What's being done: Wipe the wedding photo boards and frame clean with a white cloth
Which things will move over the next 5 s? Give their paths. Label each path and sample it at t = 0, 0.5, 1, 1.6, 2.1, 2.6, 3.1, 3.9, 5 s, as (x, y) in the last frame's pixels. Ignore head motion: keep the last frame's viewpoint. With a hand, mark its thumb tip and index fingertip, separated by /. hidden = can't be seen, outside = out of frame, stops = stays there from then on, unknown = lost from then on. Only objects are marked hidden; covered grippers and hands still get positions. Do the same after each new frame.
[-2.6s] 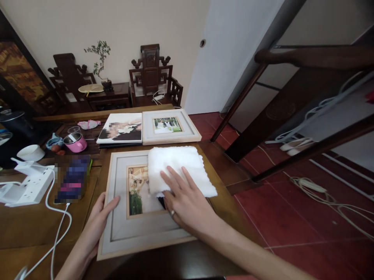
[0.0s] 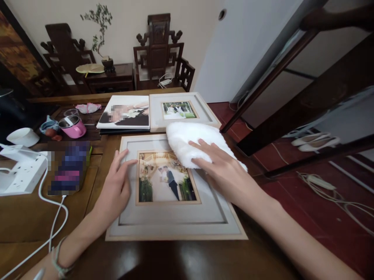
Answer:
white fluffy cloth: (200, 145) (199, 143) (199, 157) (205, 187) (212, 177) (195, 143) (197, 186) (185, 173) hidden
framed wedding photo with golden backdrop: (168, 180) (166, 176) (163, 179) (161, 179) (163, 176) (163, 176) (160, 179) stops
left hand: (126, 175)/(139, 163) (126, 174)/(138, 158) (125, 174)/(133, 159) (121, 175)/(132, 159) (124, 173)/(134, 158) (122, 174)/(132, 158) (122, 177)/(132, 162) (123, 177)/(133, 162) (122, 180)/(134, 164)
right hand: (215, 165)/(189, 161) (212, 163)/(189, 160) (224, 187)/(196, 178) (239, 220)/(191, 204) (222, 203)/(188, 196) (194, 162)/(174, 155) (219, 217)/(177, 203) (189, 195)/(161, 184) unknown

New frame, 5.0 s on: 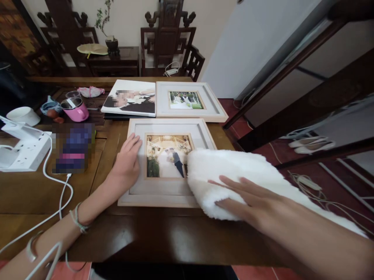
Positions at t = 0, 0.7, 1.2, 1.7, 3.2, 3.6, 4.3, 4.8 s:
white fluffy cloth: hidden (231, 190) (208, 136) (214, 156) (211, 168) (202, 146) (196, 133) (206, 159)

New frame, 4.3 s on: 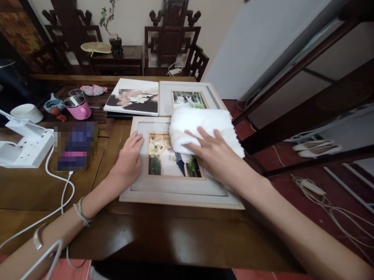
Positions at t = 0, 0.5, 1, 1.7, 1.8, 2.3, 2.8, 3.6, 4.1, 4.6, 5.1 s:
white fluffy cloth: (203, 132) (214, 158) (222, 179) (214, 158) (224, 187) (208, 133) (213, 153) (207, 156) (207, 180) (194, 121) (209, 202)
right hand: (208, 155)/(184, 145) (231, 185)/(194, 175) (237, 208)/(196, 196) (216, 184)/(187, 175) (230, 206)/(195, 202) (207, 157)/(185, 145) (222, 182)/(189, 166) (222, 188)/(185, 173) (212, 210)/(181, 203) (198, 146)/(173, 133) (209, 229)/(186, 231)

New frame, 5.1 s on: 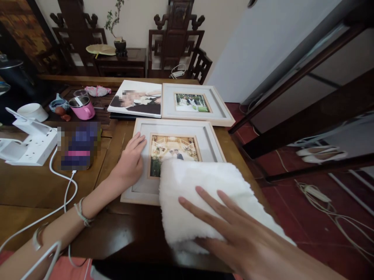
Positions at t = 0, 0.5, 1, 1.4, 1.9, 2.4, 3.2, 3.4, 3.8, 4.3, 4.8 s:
white fluffy cloth: (210, 204) (202, 127) (200, 184) (195, 132) (199, 184) (201, 133) (214, 157) (205, 128) (224, 200) (202, 124) (211, 204)
left hand: (137, 154)/(149, 141) (137, 155)/(149, 142) (137, 155)/(150, 141) (136, 157)/(149, 144) (136, 155)/(149, 141) (134, 156)/(146, 143) (135, 156)/(148, 143) (135, 155)/(147, 143) (136, 155)/(148, 142) (140, 154)/(150, 142) (146, 153)/(151, 141)
right hand: (210, 229)/(188, 231) (205, 147)/(182, 137) (213, 211)/(177, 206) (196, 153)/(174, 145) (206, 208)/(187, 215) (215, 157)/(184, 153) (226, 182)/(192, 174) (209, 150)/(186, 139) (230, 228)/(196, 221) (205, 143)/(181, 132) (212, 230)/(186, 233)

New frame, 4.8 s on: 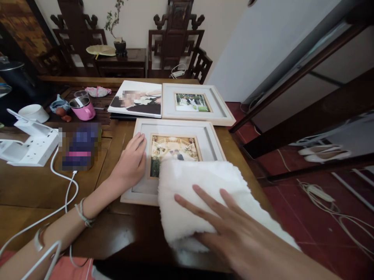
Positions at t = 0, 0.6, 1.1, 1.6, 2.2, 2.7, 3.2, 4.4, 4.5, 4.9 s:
white fluffy cloth: (209, 202) (187, 138) (182, 139) (182, 173) (182, 172) (224, 151) (234, 185) (245, 188) (246, 188) (213, 127)
left hand: (144, 152)/(150, 140) (143, 152)/(148, 140) (148, 149)/(149, 137) (151, 150)/(148, 134) (140, 155)/(148, 142) (138, 157)/(147, 144) (133, 159)/(147, 143) (133, 157)/(147, 142) stops
right hand: (210, 227)/(184, 231) (187, 161)/(164, 154) (182, 162)/(158, 155) (173, 203)/(162, 202) (170, 201)/(163, 204) (238, 178)/(208, 173) (253, 220)/(214, 204) unknown

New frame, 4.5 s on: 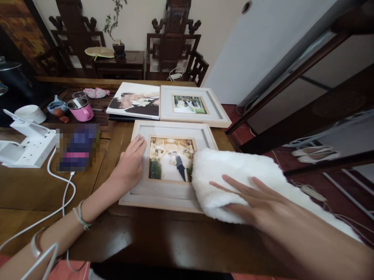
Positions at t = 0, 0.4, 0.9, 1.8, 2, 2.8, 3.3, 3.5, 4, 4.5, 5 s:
white fluffy cloth: (244, 187) (212, 129) (235, 185) (233, 189) (216, 150) (209, 167) (201, 156) (208, 193) (186, 129) (182, 163) (172, 146)
left hand: (135, 158)/(148, 143) (137, 158)/(150, 142) (137, 158)/(150, 142) (137, 158)/(150, 142) (135, 158)/(148, 143) (137, 157)/(150, 143) (136, 155)/(148, 141) (138, 155)/(148, 142) (138, 155)/(149, 141) (139, 154)/(147, 141) (147, 147)/(146, 132)
right hand: (257, 211)/(214, 204) (216, 145)/(194, 137) (254, 213)/(210, 205) (251, 224)/(204, 212) (218, 171)/(191, 160) (211, 195)/(182, 186) (199, 184)/(175, 173) (203, 214)/(180, 220) (183, 149)/(164, 142) (185, 191)/(154, 182) (166, 177)/(149, 171)

